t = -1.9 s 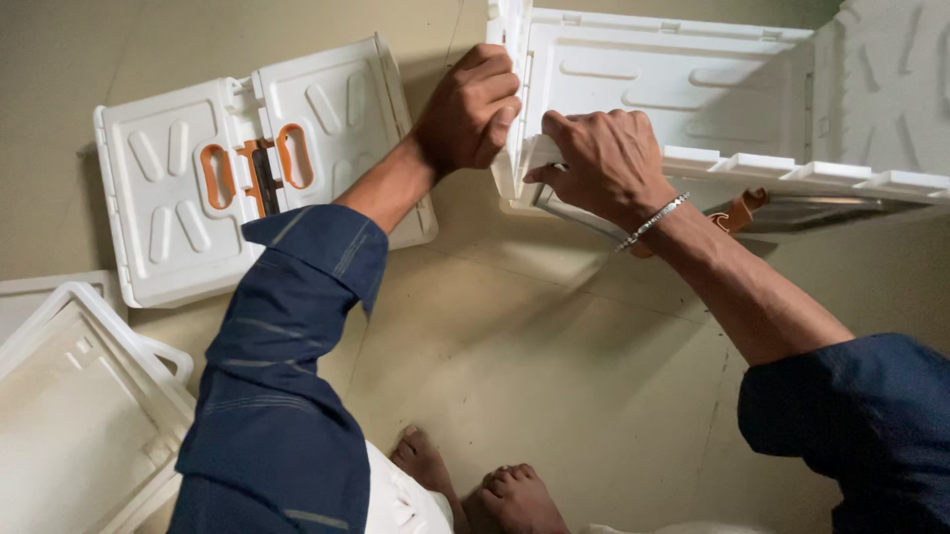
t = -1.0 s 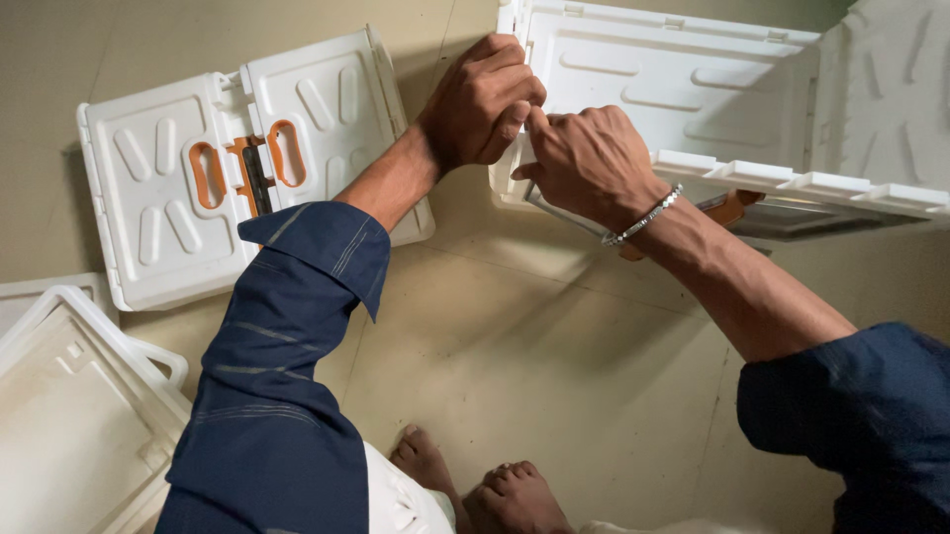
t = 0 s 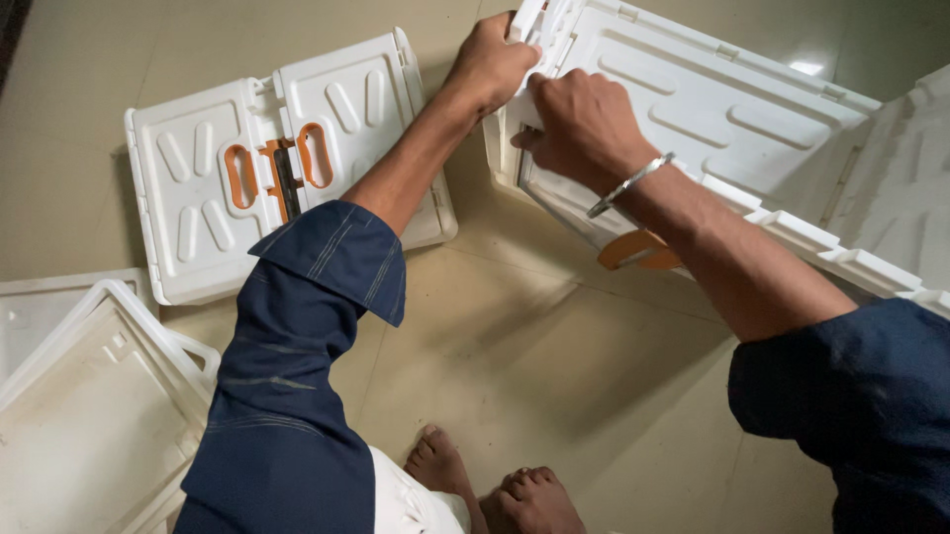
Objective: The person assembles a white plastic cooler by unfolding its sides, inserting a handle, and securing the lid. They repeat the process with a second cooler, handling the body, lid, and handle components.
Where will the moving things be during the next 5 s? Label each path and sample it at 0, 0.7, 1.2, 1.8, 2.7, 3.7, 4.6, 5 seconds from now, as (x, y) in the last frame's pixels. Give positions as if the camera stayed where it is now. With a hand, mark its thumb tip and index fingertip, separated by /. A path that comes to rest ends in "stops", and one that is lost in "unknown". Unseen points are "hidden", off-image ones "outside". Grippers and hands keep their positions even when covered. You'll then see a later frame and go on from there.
white folding crate with clear doors and orange handles: (712, 156) (699, 153) (689, 143) (692, 148) (711, 158) (705, 156) (731, 158) (698, 146)
left hand: (534, 50)/(531, 38) (503, 51)/(503, 37) (503, 43)/(498, 27) (522, 24)/(525, 8) (529, 29)/(557, 46) (479, 129)/(510, 119) outside (508, 5)/outside
right hand: (521, 142)/(554, 113) (507, 142)/(521, 108) (497, 149)/(512, 122) (497, 137)/(525, 116) (550, 182)/(562, 152) (542, 186)/(562, 168) (503, 194)/(564, 209) (716, 84)/(746, 79)

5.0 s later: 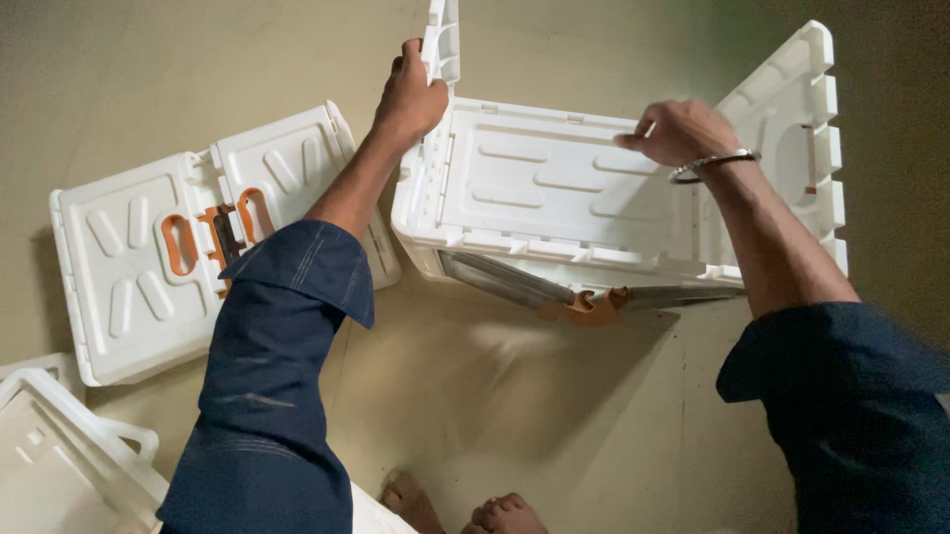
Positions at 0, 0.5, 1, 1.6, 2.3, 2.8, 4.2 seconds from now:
white folding crate with clear doors and orange handles: (612, 196) (637, 194) (637, 199) (636, 207) (638, 186) (630, 184) (649, 199)
left hand: (435, 86)/(417, 46) (454, 90)/(437, 46) (451, 87)/(435, 43) (469, 51)/(457, 53) (470, 72)/(452, 42) (465, 77)/(441, 44) (430, 70)/(431, 84)
right hand: (617, 145)/(642, 140) (586, 235)/(522, 187) (557, 261)/(575, 240) (617, 122)/(587, 128) (603, 116)/(608, 27) (679, 95)/(716, 47) (628, 161)/(654, 122)

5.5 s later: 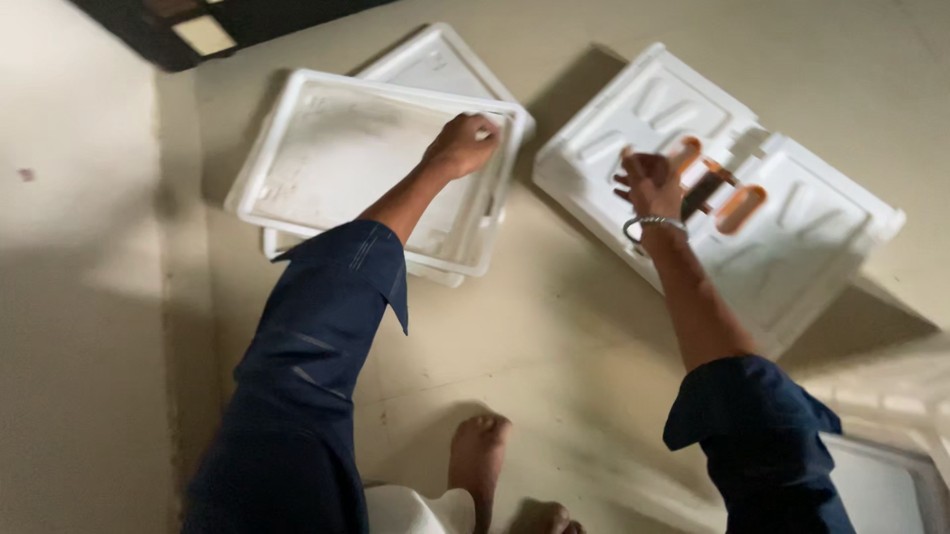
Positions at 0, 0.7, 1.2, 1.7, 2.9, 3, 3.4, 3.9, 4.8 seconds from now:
white rectangular plastic rim frame: (380, 171) (397, 180) (456, 139) (589, 96) outside outside outside outside outside
left hand: (499, 137)/(494, 134) (348, 236)/(297, 235) (318, 206)/(266, 203) (394, 84)/(387, 108) (939, 62)/(903, 49) outside outside outside outside
right hand: (628, 155)/(632, 159) (477, 215)/(496, 207) (554, 149)/(553, 151) (754, 100)/(747, 132) outside outside outside outside outside

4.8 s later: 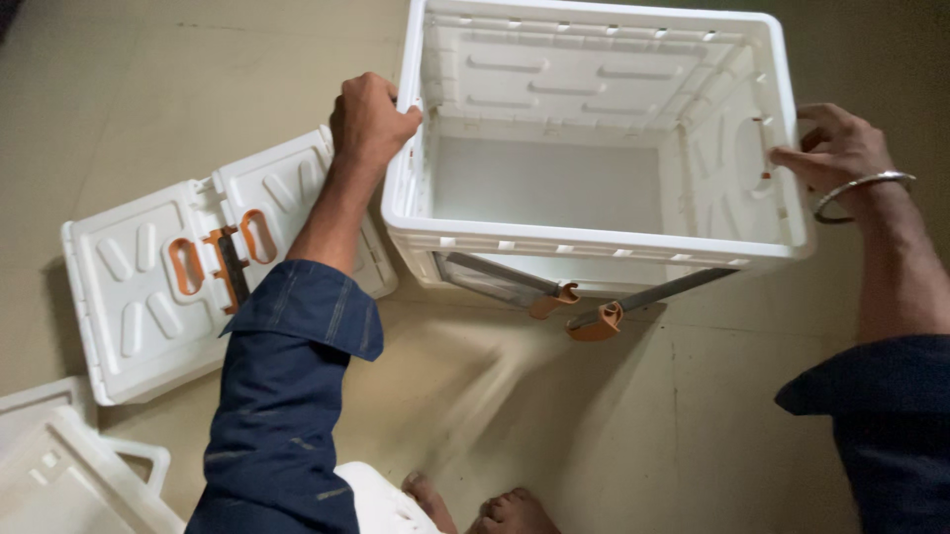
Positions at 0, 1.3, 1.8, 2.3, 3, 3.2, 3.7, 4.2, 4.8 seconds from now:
white folding crate with clear doors and orange handles: (586, 163) (586, 163) (586, 163) (586, 163) (586, 163) (586, 163) (586, 163) (604, 175) (600, 174)
white rectangular plastic rim frame: (597, 123) (605, 144) (609, 148) (625, 154) (593, 125) (604, 126) (619, 140) (606, 140) (605, 140)
left hand: (415, 109)/(398, 112) (411, 128)/(402, 74) (412, 133)/(408, 64) (427, 127)/(408, 69) (527, 139)/(511, 107) (545, 136)/(533, 106) (437, 104)/(440, 59) (436, 115)/(428, 60) (427, 135)/(406, 105)
right hand: (777, 160)/(801, 118) (768, 161)/(780, 123) (784, 156)/(798, 99) (791, 149)/(804, 112) (765, 120)/(792, 72) (770, 129)/(798, 90) (784, 121)/(799, 94) (796, 111)/(777, 115) (760, 145)/(780, 156)

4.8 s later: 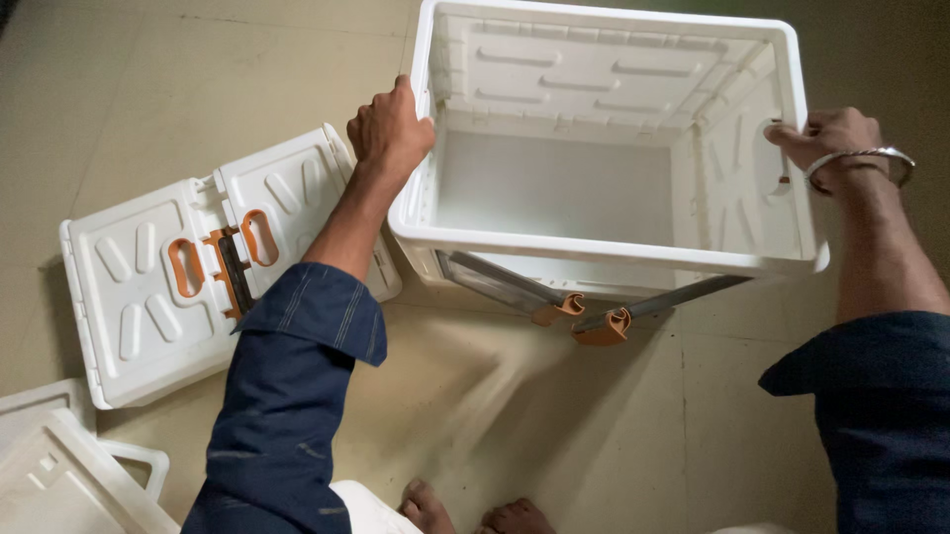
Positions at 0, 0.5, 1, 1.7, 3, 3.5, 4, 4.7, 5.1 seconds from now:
white folding crate with clear doors and orange handles: (601, 166) (594, 147) (591, 147) (585, 165) (598, 162) (603, 157) stops
white rectangular plastic rim frame: (609, 131) (598, 100) (598, 99) (591, 119) (602, 114) (606, 108) (603, 104) stops
left hand: (425, 126)/(403, 94) (421, 94)/(375, 55) (417, 117)/(394, 57) (489, 301)/(552, 210) (552, 229)/(557, 191) (551, 253)/(559, 193) (566, 253)/(550, 197) (554, 228)/(548, 198) (562, 212)/(551, 192)
right hand: (772, 135)/(793, 147) (773, 120)/(803, 136) (793, 138)/(804, 112) (629, 275)/(596, 213) (588, 268)/(582, 181) (590, 266)/(581, 185) (583, 261)/(593, 193) (591, 257)/(616, 202) (591, 255)/(613, 201)

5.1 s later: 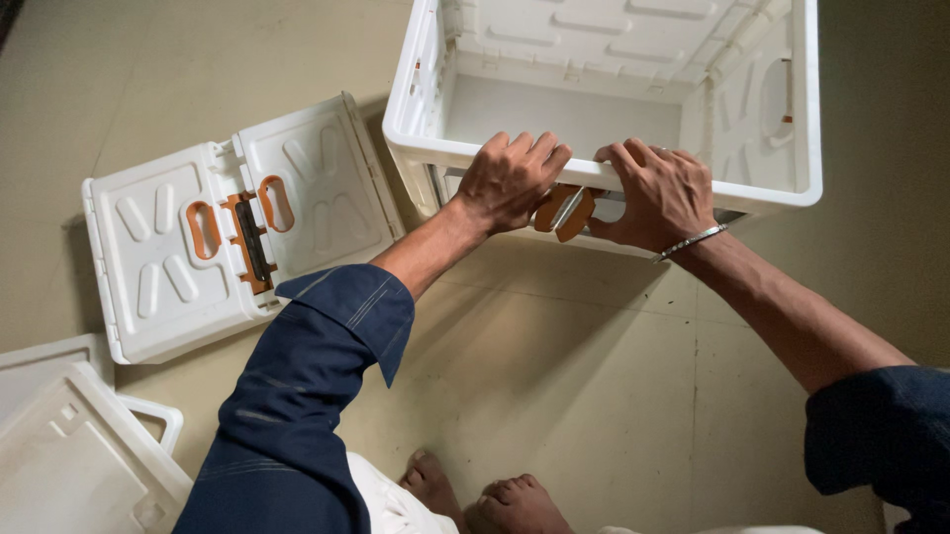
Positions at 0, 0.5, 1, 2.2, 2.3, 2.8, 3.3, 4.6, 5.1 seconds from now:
left hand: (557, 176)/(546, 155) (551, 180)/(552, 155) (547, 191)/(559, 164) (533, 213)/(551, 201) (533, 214)/(550, 201) (552, 236)/(559, 238) (554, 258)/(536, 247) (549, 238)/(555, 236) (544, 230)/(549, 228)
right hand: (586, 220)/(608, 164) (595, 200)/(611, 165) (591, 210)/(622, 146) (595, 226)/(596, 212) (596, 226)/(597, 213) (579, 243)/(581, 237) (570, 270)/(595, 268) (570, 238)/(573, 236) (571, 232)/(569, 224)

